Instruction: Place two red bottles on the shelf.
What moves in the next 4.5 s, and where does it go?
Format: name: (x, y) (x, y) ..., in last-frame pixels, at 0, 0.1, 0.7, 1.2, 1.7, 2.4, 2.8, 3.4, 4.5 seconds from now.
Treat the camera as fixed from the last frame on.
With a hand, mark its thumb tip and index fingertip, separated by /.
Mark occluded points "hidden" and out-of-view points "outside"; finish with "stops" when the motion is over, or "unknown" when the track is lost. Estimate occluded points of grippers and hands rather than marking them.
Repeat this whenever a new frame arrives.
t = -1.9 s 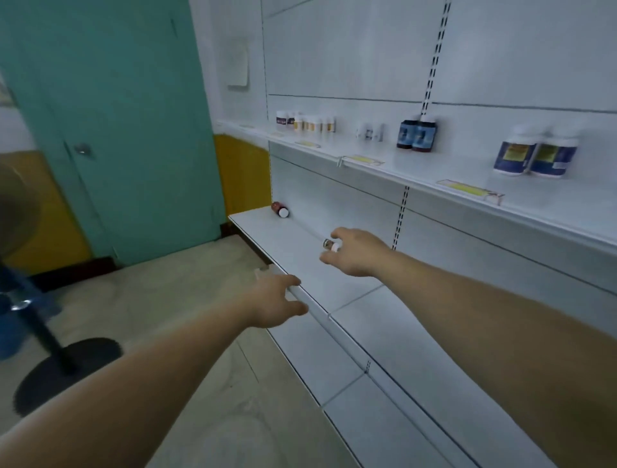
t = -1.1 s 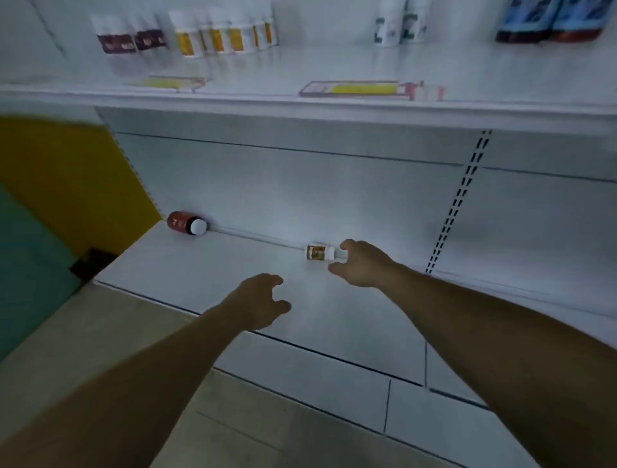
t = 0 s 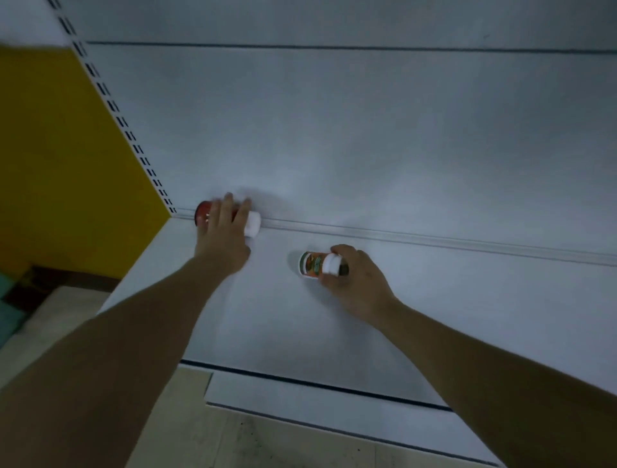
red Fe bottle with white cap: (226, 218) (231, 218) (198, 323) hidden hidden hidden hidden hidden hidden
small white bottle with orange and green label: (319, 265) (312, 265) (403, 358) hidden hidden hidden hidden hidden hidden
left hand: (244, 242)/(242, 197) (238, 236)/(240, 192) (187, 231)/(264, 225) unknown
right hand: (321, 274)/(330, 246) (312, 271)/(319, 246) (434, 311)/(398, 274) unknown

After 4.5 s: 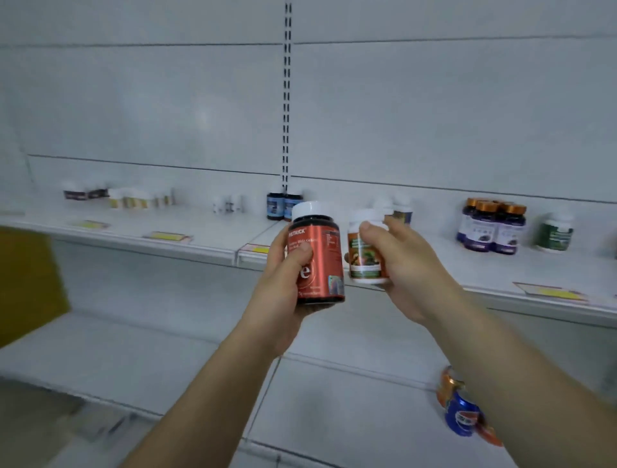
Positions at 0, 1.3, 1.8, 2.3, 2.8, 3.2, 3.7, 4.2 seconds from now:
red Fe bottle with white cap: (316, 255) outside outside outside outside outside outside outside
small white bottle with orange and green label: (366, 249) hidden hidden outside outside outside stops
left hand: (314, 246)/(307, 222) outside outside outside outside outside outside unknown

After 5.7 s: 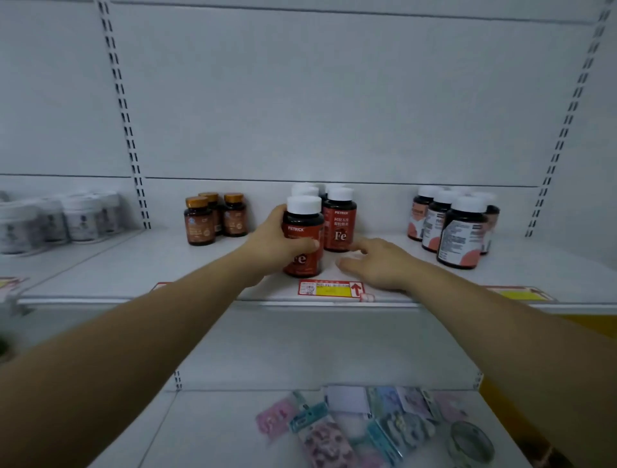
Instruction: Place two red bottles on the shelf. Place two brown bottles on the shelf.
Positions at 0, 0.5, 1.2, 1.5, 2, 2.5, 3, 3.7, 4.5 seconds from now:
dark bottle with pink and white label: (463, 233) (463, 233) (463, 233) (463, 233) (463, 233) (452, 237) (433, 242) (441, 239) (429, 237)
left hand: (316, 245)/(300, 209) (315, 246)/(299, 206) (311, 237)/(281, 196) (313, 204)/(291, 171) (437, 197)/(422, 165) (476, 208)/(432, 185) (441, 187)/(448, 197) (483, 223)/(476, 189) (488, 231)/(468, 197)
right hand: (335, 258)/(342, 247) (334, 264)/(348, 250) (340, 253)/(352, 242) (354, 232)/(369, 217) (443, 174)/(453, 159) (470, 184)/(469, 174) (465, 190)/(457, 197) (473, 185)/(470, 206) (470, 178)/(459, 175)

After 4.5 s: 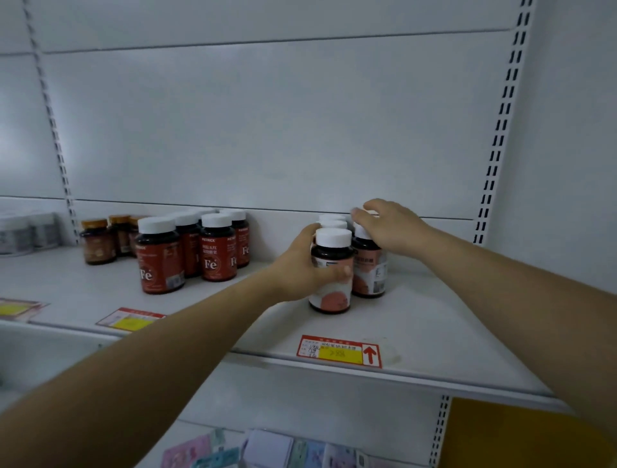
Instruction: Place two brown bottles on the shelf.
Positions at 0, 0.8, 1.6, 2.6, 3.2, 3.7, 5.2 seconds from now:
red Fe bottle with white cap: (159, 256) (159, 256) (161, 256) (171, 257) (179, 243) stops
dark bottle with pink and white label: (332, 271) (391, 259) stops
dark bottle with pink and white label: (369, 262) (354, 239) (354, 239) (354, 239) hidden hidden hidden
red Fe bottle with white cap: (218, 248) (213, 249) (220, 250) (210, 248) (204, 234) stops
small brown bottle with orange cap: (97, 242) (97, 242) (97, 242) (97, 242) (97, 242) (92, 240) (74, 237)
left hand: (349, 269)/(334, 228) (159, 254)/(148, 207) (179, 259)/(175, 214) (184, 239)/(186, 204) (93, 231)/(99, 198) (100, 245)/(112, 206) (100, 239)/(109, 211)
right hand: (352, 207)/(361, 203) (195, 228)/(220, 208) (210, 233)/(228, 207) (218, 207)/(216, 224) (132, 191)/(155, 172) (124, 233)/(147, 210) (123, 227)/(136, 222)

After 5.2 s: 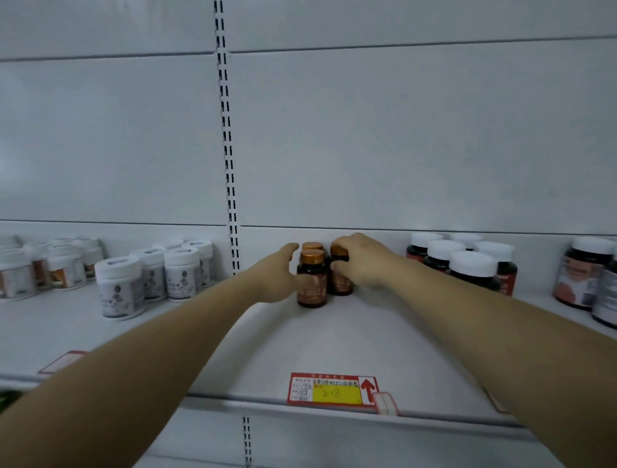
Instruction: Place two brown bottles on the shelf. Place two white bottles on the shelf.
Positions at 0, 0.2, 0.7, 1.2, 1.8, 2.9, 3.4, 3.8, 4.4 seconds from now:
wide white jar with grey print: (121, 288) (121, 288) (121, 288) (121, 288) (131, 286) (138, 286) stops
left hand: (316, 278)/(298, 241) (321, 287)/(309, 255) (316, 285)/(297, 247) (167, 277)/(168, 245) (129, 306)/(138, 248) (147, 300)/(145, 241) (143, 302)/(149, 243) (132, 277)/(141, 239) (9, 279)/(21, 240)
right hand: (331, 260)/(334, 253) (338, 267)/(334, 257) (340, 250)/(332, 232) (214, 257)/(226, 230) (169, 280)/(198, 241) (173, 277)/(191, 247) (177, 274)/(192, 245) (173, 249)/(192, 219) (64, 246)/(92, 218)

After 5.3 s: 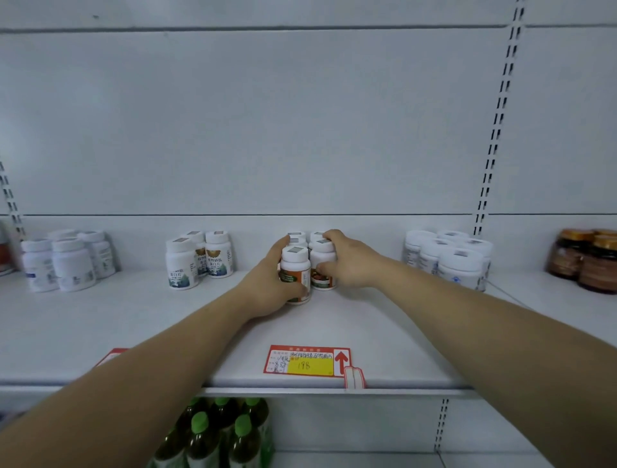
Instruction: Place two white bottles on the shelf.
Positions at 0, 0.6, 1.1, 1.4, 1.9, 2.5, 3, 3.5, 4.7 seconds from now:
small white bottle with teal picture: (219, 254) (219, 254) (219, 254) (219, 254) (212, 254) (212, 254) (208, 248) stops
white bottle with blue stripe label: (40, 265) (40, 265) (40, 265) (40, 265) (40, 265) (40, 265) (44, 265) (47, 264) (57, 264)
left hand: (304, 290)/(293, 236) (299, 289)/(292, 236) (283, 265)/(263, 232) (201, 272)/(193, 250) (185, 276)/(185, 241) (191, 274)/(192, 245) (117, 255)/(120, 224) (30, 270)/(27, 230) (34, 258)/(38, 220)
right hand: (316, 265)/(323, 236) (319, 265)/(324, 234) (300, 230)/(305, 201) (245, 241)/(251, 209) (206, 260)/(219, 228) (215, 249)/(223, 233) (157, 224)/(176, 202) (60, 256)/(92, 218) (46, 240)/(87, 208)

